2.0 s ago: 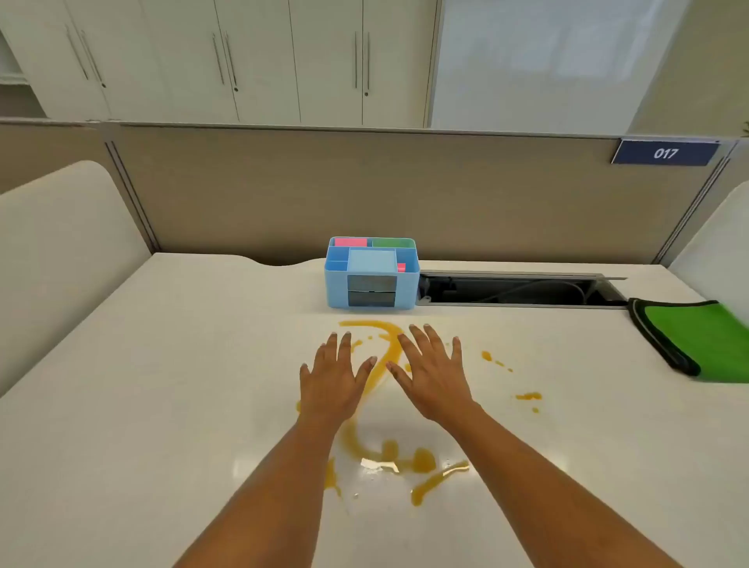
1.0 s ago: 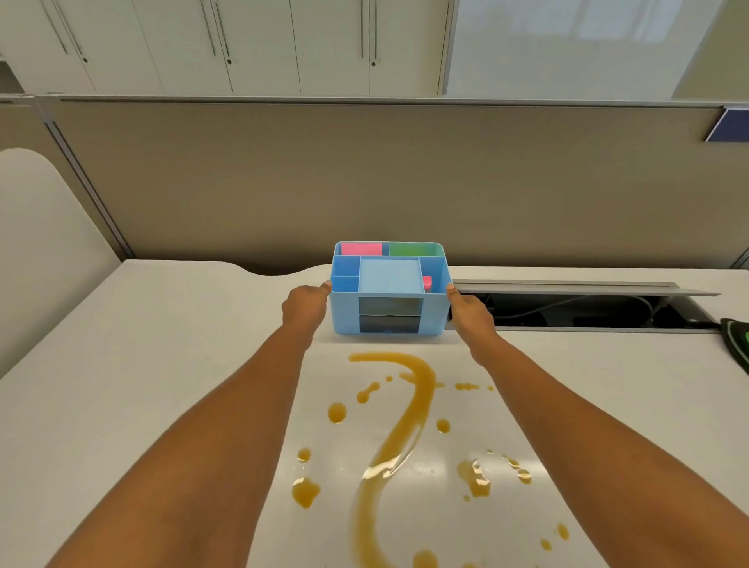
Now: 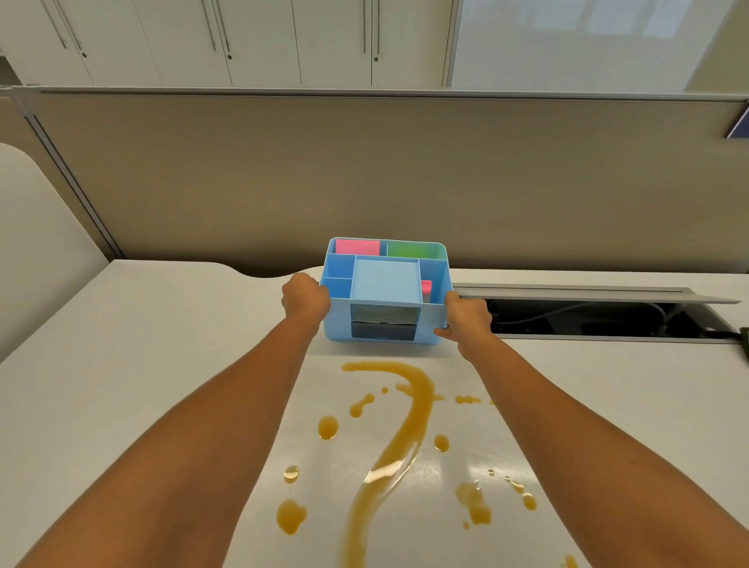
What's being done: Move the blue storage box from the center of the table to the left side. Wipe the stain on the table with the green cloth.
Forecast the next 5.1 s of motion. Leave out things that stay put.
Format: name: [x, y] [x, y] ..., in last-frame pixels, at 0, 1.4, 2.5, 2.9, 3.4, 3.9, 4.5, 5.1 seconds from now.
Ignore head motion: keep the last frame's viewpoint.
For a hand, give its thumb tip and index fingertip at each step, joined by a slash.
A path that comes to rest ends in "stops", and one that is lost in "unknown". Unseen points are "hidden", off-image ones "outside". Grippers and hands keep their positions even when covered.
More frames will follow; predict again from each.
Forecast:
blue storage box: [385, 292] outside outside outside outside outside outside outside
left hand: [322, 283]/[317, 289] outside [30, 402]/[45, 356] [29, 407]/[46, 361] outside outside outside/[3, 344] [279, 467]/[286, 428]
right hand: [447, 296]/[454, 302] [132, 393]/[160, 394] [116, 403]/[138, 401] [109, 403]/[130, 399] [36, 399]/[62, 398] [3, 399]/[59, 386] [25, 418]/[69, 397] [343, 503]/[358, 463]

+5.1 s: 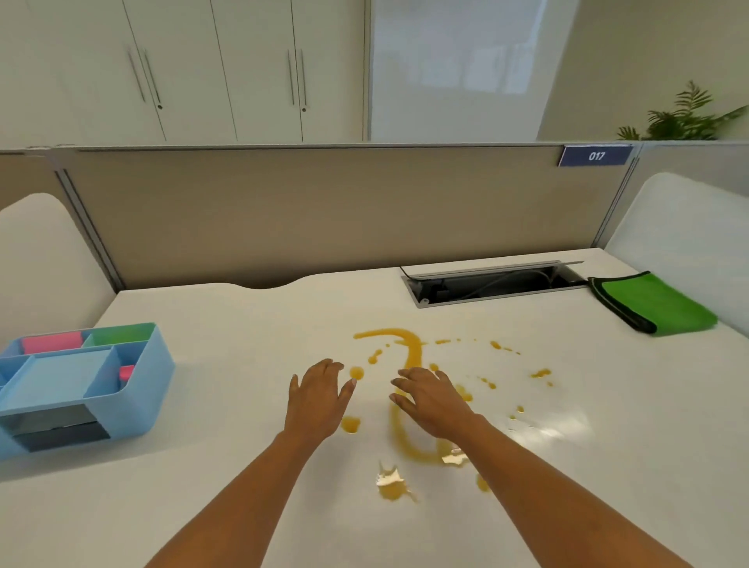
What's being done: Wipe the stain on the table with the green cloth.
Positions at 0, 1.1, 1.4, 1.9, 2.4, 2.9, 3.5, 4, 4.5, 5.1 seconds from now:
green cloth with black trim: [651, 303] [651, 303] [653, 303] [654, 305] [634, 334] [571, 361] [562, 363] [559, 365] [561, 365] [524, 343]
left hand: [351, 378]/[342, 363] [589, 345]/[569, 334] [611, 344]/[566, 336] [605, 347]/[565, 337] [595, 339]/[542, 331] [507, 345]/[487, 331] [490, 328]/[469, 318] [484, 329]/[465, 322] [481, 328]/[466, 321] [480, 313]/[455, 313]
right hand: [392, 393]/[391, 378] [645, 332]/[646, 306] [654, 335]/[648, 322] [658, 324]/[653, 328] [617, 321]/[612, 327] [530, 356]/[527, 359] [544, 361]/[540, 336] [521, 381]/[523, 362] [528, 355]/[512, 355] [488, 333]/[481, 327]

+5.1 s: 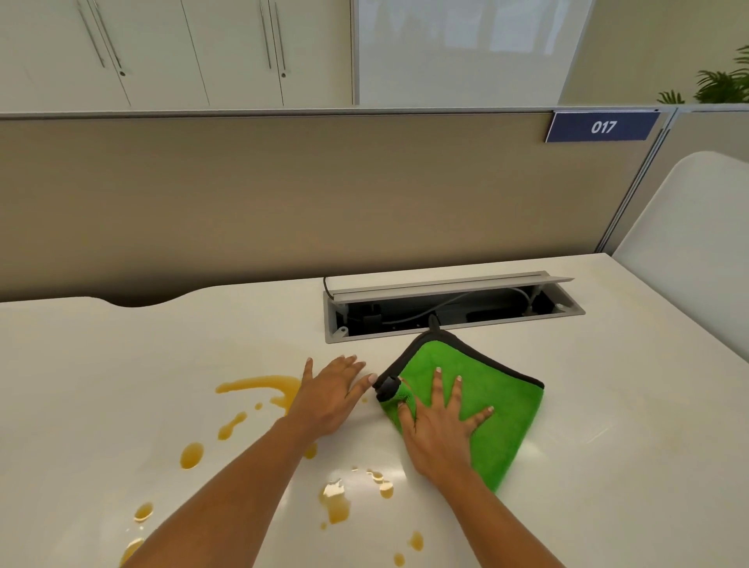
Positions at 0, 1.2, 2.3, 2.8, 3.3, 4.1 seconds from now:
green cloth with black trim: [463, 404] [289, 371] [98, 469] [203, 435] [317, 415] [286, 463]
left hand: [378, 373]/[366, 357] [175, 383]/[187, 364] outside outside outside outside
right hand: [398, 398]/[401, 379] [237, 377]/[249, 373] [22, 546]/[42, 493] [162, 476]/[182, 456] [262, 434]/[297, 404] [239, 482]/[263, 445]

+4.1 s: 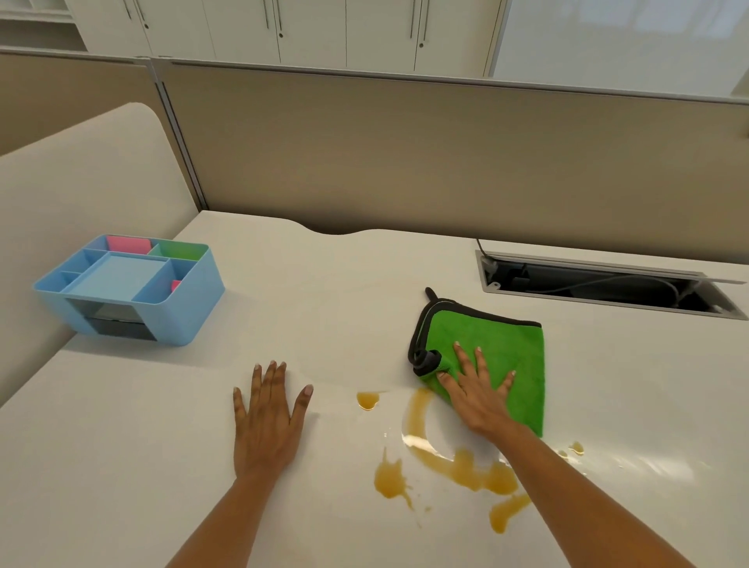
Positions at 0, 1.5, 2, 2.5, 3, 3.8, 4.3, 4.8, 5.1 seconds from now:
green cloth with black trim: [482, 363] [354, 411] [355, 425] [359, 425] [394, 391] [535, 384] [602, 433] [628, 477] [615, 485]
left hand: [304, 399]/[280, 365] [300, 388]/[278, 356] [290, 426]/[276, 380] [291, 423]/[273, 382] [297, 422]/[273, 381] [284, 416]/[263, 386] [281, 462]/[259, 430] [284, 493]/[259, 453] [290, 515]/[264, 453]
right hand: [439, 369]/[445, 352] [324, 473]/[316, 431] [308, 461]/[310, 425] [287, 450]/[297, 394] [335, 399]/[340, 361] [481, 378]/[481, 348] [549, 420]/[539, 391] [564, 458]/[556, 423] [549, 465]/[540, 430]

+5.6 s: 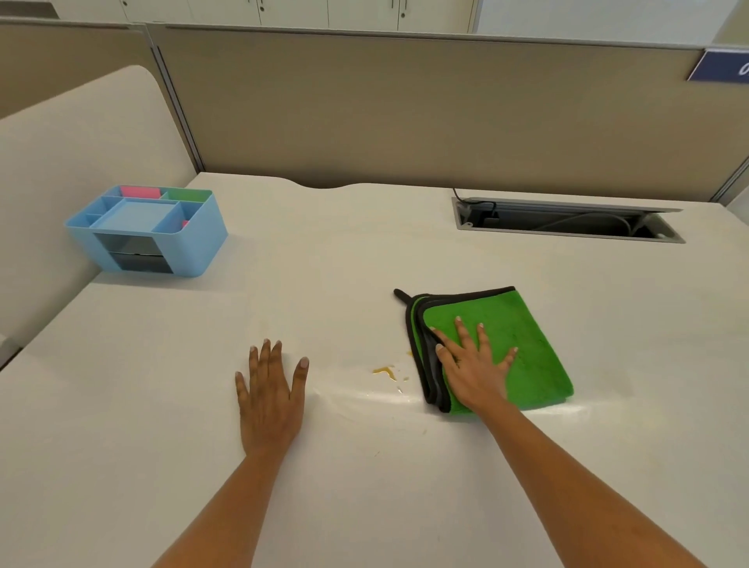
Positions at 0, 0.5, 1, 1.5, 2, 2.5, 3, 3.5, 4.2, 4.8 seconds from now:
green cloth with black trim: [487, 350] [387, 348] [378, 383] [442, 420] [559, 432] [556, 429] [451, 472] [494, 500] [562, 431] [529, 353]
left hand: [300, 370]/[279, 349] [302, 363]/[274, 339] [298, 366]/[277, 341] [299, 374]/[283, 345] [303, 377]/[285, 349] [312, 394]/[293, 362] [333, 405]/[312, 374] [342, 409]/[319, 377] [334, 380]/[313, 353] [339, 333]/[316, 311]
right hand: [437, 343]/[434, 322] [340, 351]/[333, 332] [336, 409]/[324, 380] [413, 454]/[387, 409] [519, 452]/[505, 402] [510, 449]/[506, 398] [407, 527]/[392, 451] outside/[447, 488] [531, 461]/[509, 404] [487, 352]/[483, 327]

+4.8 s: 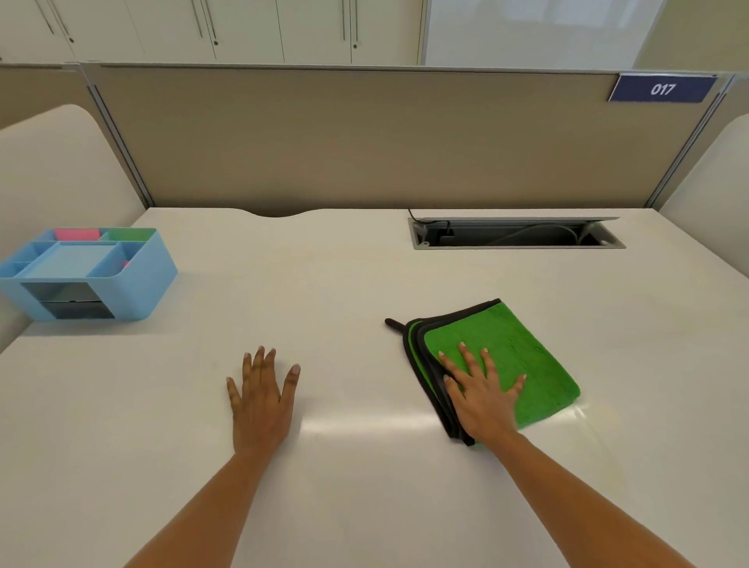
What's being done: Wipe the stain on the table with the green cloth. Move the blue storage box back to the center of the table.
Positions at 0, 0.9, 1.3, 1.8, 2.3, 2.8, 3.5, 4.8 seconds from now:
blue storage box: [85, 274] [85, 274] [85, 274] [85, 274] [85, 274] [85, 274] [85, 274] [256, 226]
green cloth with black trim: [489, 369] [419, 329] [391, 330] stops
left hand: [293, 369]/[269, 347] [301, 370]/[268, 348] [301, 370]/[269, 348] [301, 369]/[268, 347] [281, 350]/[270, 340] [56, 256]/[57, 256] [9, 272]/outside [184, 212]/[177, 202]
right hand: [446, 373]/[441, 347] [369, 319]/[379, 300] [330, 320]/[351, 302] [331, 332]/[343, 306] [285, 350]/[296, 324] [143, 284]/[171, 276] [112, 265]/[140, 270] [305, 218]/[302, 216]

